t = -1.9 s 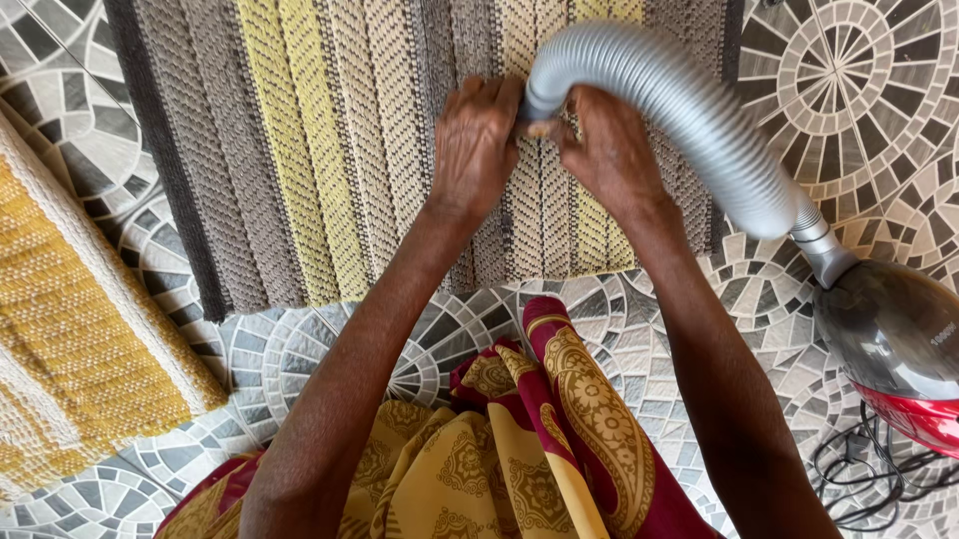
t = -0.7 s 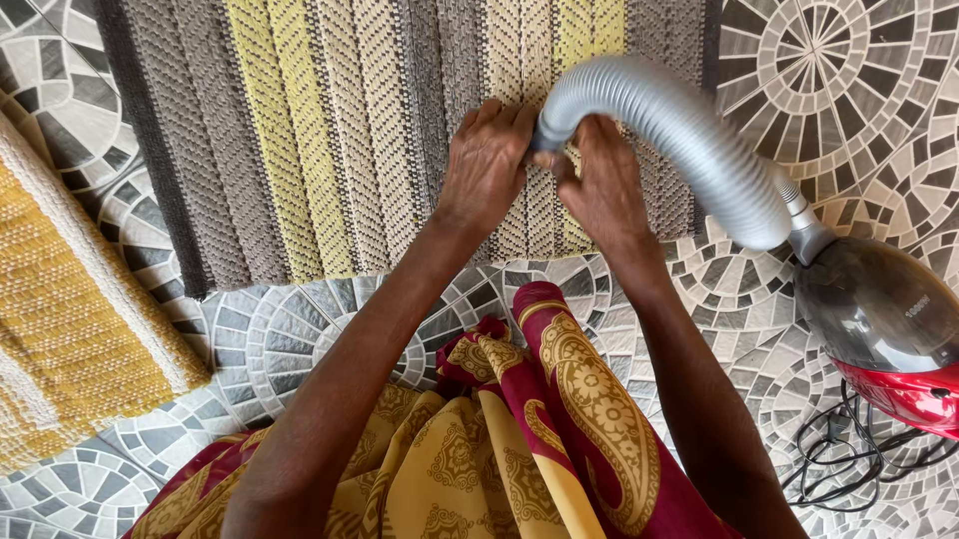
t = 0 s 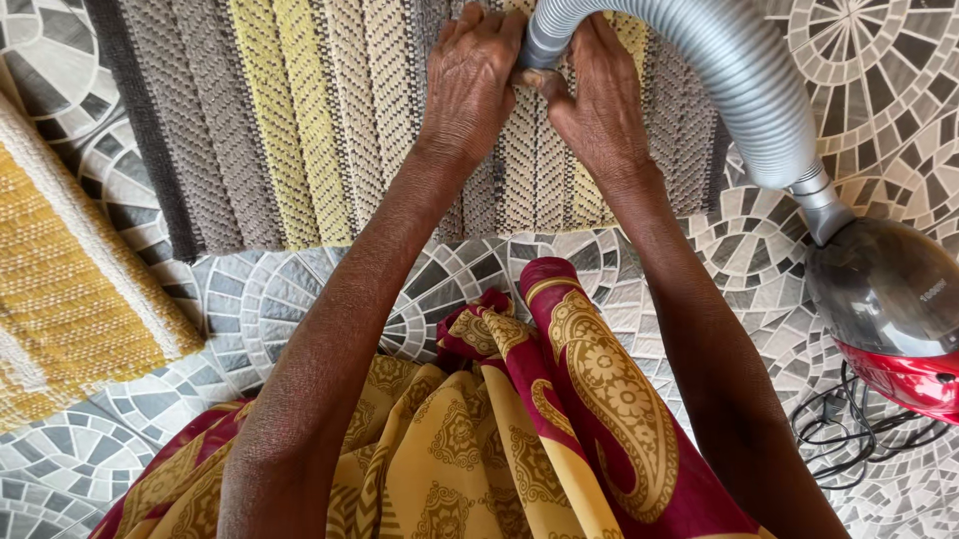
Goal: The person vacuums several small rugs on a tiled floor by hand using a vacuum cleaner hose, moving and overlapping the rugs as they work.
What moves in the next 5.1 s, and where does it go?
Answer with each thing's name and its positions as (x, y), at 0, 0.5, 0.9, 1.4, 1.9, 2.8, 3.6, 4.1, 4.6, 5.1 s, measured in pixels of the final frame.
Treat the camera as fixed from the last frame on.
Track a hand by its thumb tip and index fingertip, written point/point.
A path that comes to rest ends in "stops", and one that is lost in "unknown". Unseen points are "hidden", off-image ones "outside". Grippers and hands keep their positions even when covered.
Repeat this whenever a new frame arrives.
grey ribbed vacuum cleaner hose: (731, 52) (723, 78) (711, 107) (798, 98) (791, 74) (761, 63) (799, 56) (791, 50) (724, 74) (706, 230)
grey, yellow and beige striped rug: (420, 82) (420, 82) (420, 82) (420, 82) (408, 81) (408, 63) stops
left hand: (495, 69)/(515, 50) (490, 85)/(512, 62) (484, 96)/(516, 69) (490, 73)/(510, 44) (488, 43)/(501, 21) (533, 67)/(537, 35) (551, 95)/(562, 75) (549, 114)/(559, 99) (509, 96)/(523, 82) (507, 160)/(530, 141)
right hand: (541, 73)/(560, 42) (523, 109)/(557, 74) (524, 107)/(547, 88) unknown

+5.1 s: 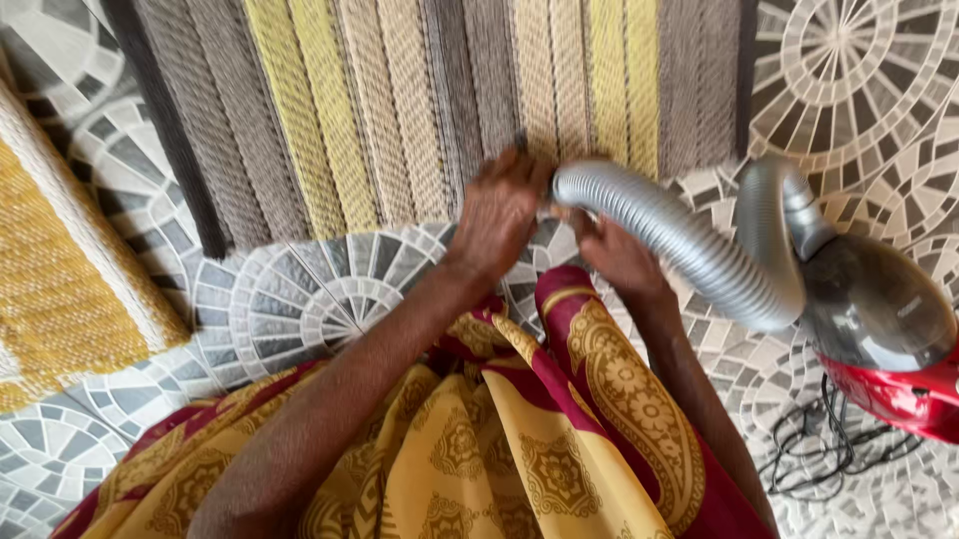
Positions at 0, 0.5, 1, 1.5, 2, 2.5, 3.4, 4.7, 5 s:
grey ribbed vacuum cleaner hose: (704, 258) (709, 229) (701, 127) outside (608, 43) outside outside outside outside
grey, yellow and beige striped rug: (465, 67) (465, 67) (465, 67) (465, 67) outside outside outside outside outside
left hand: (518, 177)/(542, 161) (535, 198)/(549, 187) (491, 70)/(515, 64) outside outside outside (613, 158)/(639, 15) outside outside
right hand: (566, 198)/(579, 187) (569, 211)/(578, 192) (533, 105)/(550, 69) outside (650, 86)/(670, 55) outside outside outside outside

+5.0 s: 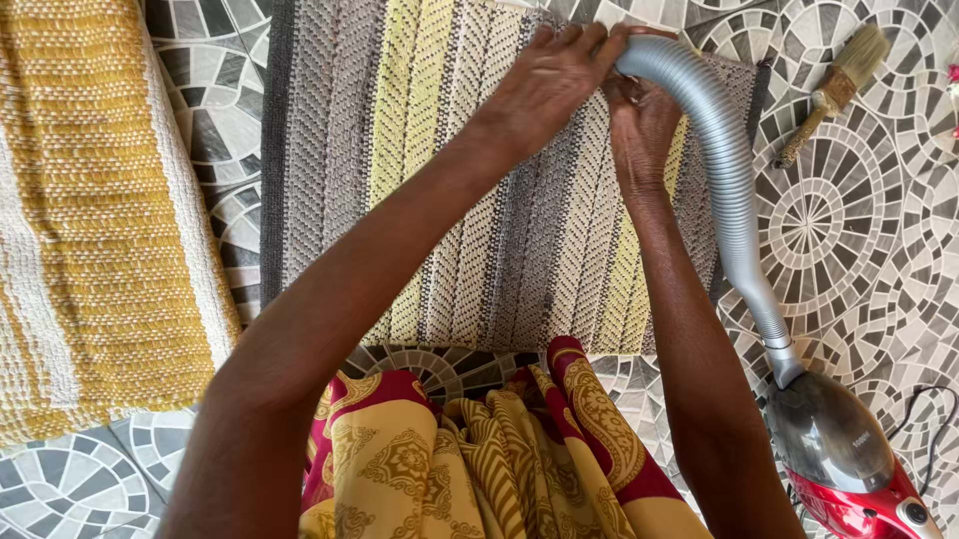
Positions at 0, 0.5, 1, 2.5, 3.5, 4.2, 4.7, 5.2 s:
grey ribbed vacuum cleaner hose: (722, 147) (683, 179) (672, 247) (708, 129) (723, 96) (707, 127) (703, 136) (720, 142)
grey, yellow and beige striped rug: (509, 183) (509, 183) (513, 179) (481, 158) stops
left hand: (555, 75)/(629, 32) (568, 133)/(545, 42) (561, 109)/(609, 82) (596, 73)/(615, 0) (624, 53)/(637, 3) (599, 83)/(613, 21) (583, 98)/(596, 42) (576, 125)/(581, 89)
right hand: (594, 76)/(613, 52) (580, 103)/(598, 79) (706, 205)/(744, 196) (588, 78)/(591, 72) (613, 67)/(617, 70) (595, 103)/(608, 97) (590, 121)/(597, 111) (577, 142)/(589, 133)

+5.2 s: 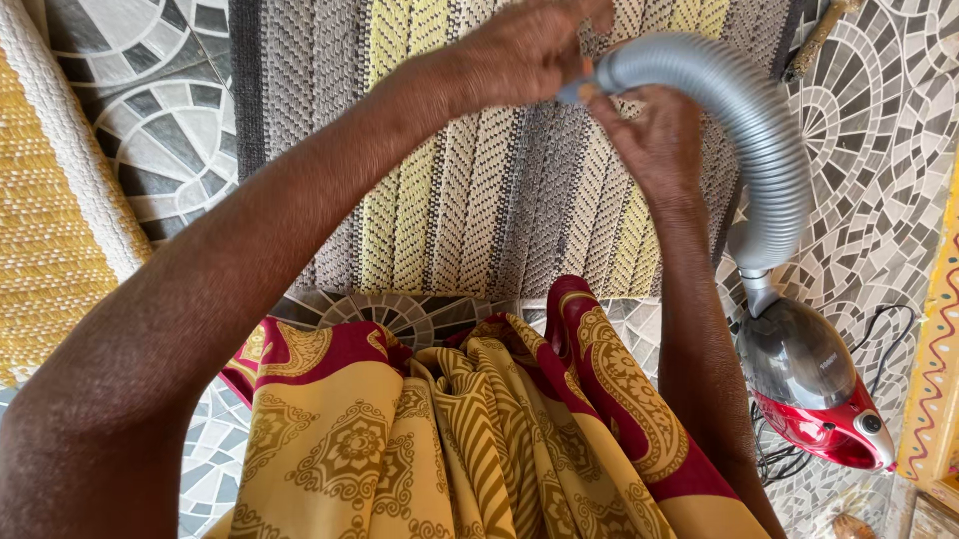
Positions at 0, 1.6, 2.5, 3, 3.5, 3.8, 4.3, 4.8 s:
grey ribbed vacuum cleaner hose: (752, 123) (728, 128) (717, 145) (686, 147) (720, 150) (721, 134) (706, 147) (674, 218)
left hand: (590, 81)/(602, 36) (573, 53)/(605, 5) (543, 73)/(574, 43) (523, 74)/(545, 53) (562, 87)/(585, 62) (550, 98)/(579, 67) (551, 121)/(571, 97) (530, 152)/(558, 137)
right hand: (589, 102)/(603, 92) (578, 72)/(596, 59) (546, 109)/(576, 88) (528, 115)/(576, 99) (554, 122)/(585, 100) (548, 116)/(572, 106) (546, 135)/(570, 127) (542, 177)/(556, 164)

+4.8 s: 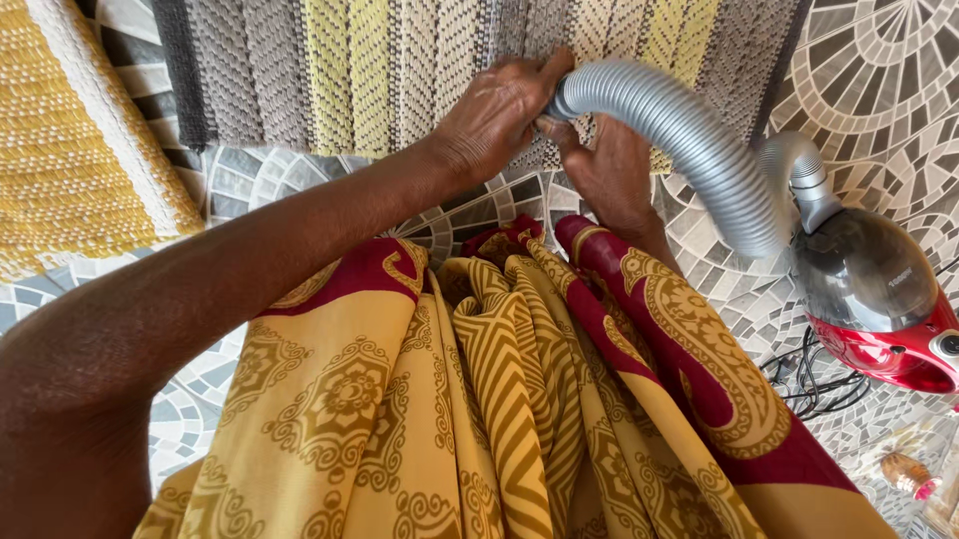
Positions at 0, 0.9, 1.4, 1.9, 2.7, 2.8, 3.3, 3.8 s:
grey ribbed vacuum cleaner hose: (701, 153) (682, 225) (679, 162) (691, 180) (671, 158) (667, 207) (630, 321) (659, 239)
left hand: (536, 81)/(568, 60) (543, 142)/(560, 129) (504, 76)/(537, 64) (504, 99)/(540, 79) (521, 75)/(558, 46) (504, 106)/(542, 87) (485, 181)/(511, 146) (504, 163)/(525, 102)
right hand: (549, 109)/(566, 93) (545, 142)/(555, 139) (527, 115)/(562, 95) (535, 134)/(545, 128) (535, 112)/(559, 103) (535, 138)/(553, 139) (527, 186)/(542, 168) (544, 152)/(566, 125)

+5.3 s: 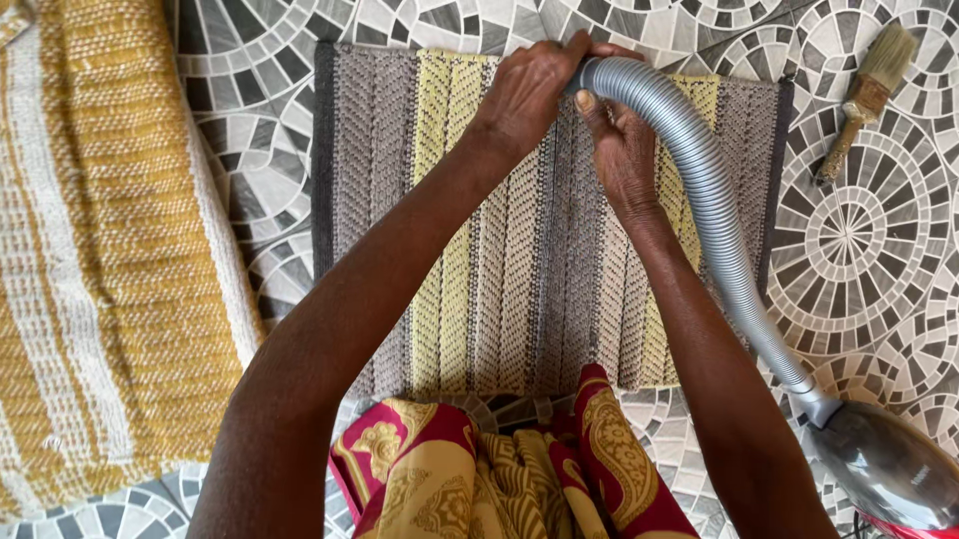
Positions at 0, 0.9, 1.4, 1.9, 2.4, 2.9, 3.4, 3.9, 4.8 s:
grey ribbed vacuum cleaner hose: (704, 187) (704, 167) (699, 185) (681, 206) (714, 195) (770, 102) (747, 116) (734, 140) (730, 148)
grey, yellow and beige striped rug: (551, 225) (551, 225) (551, 225) (561, 219) (640, 208) stops
left hand: (544, 64)/(575, 40) (534, 101)/(542, 76) (512, 105)/(538, 77) (514, 106)/(535, 86) (532, 111)/(550, 85) (561, 60)/(577, 41) (574, 53)/(572, 40) (567, 64)/(576, 40) (552, 91)/(562, 76)
right hand: (586, 98)/(585, 83) (563, 109)/(564, 74) (802, 170)/(769, 172) (764, 222)/(823, 189) (906, 182)/(951, 148) (589, 70)/(607, 37) (591, 69)/(604, 53) (610, 87)/(598, 65) (595, 109)/(608, 111)

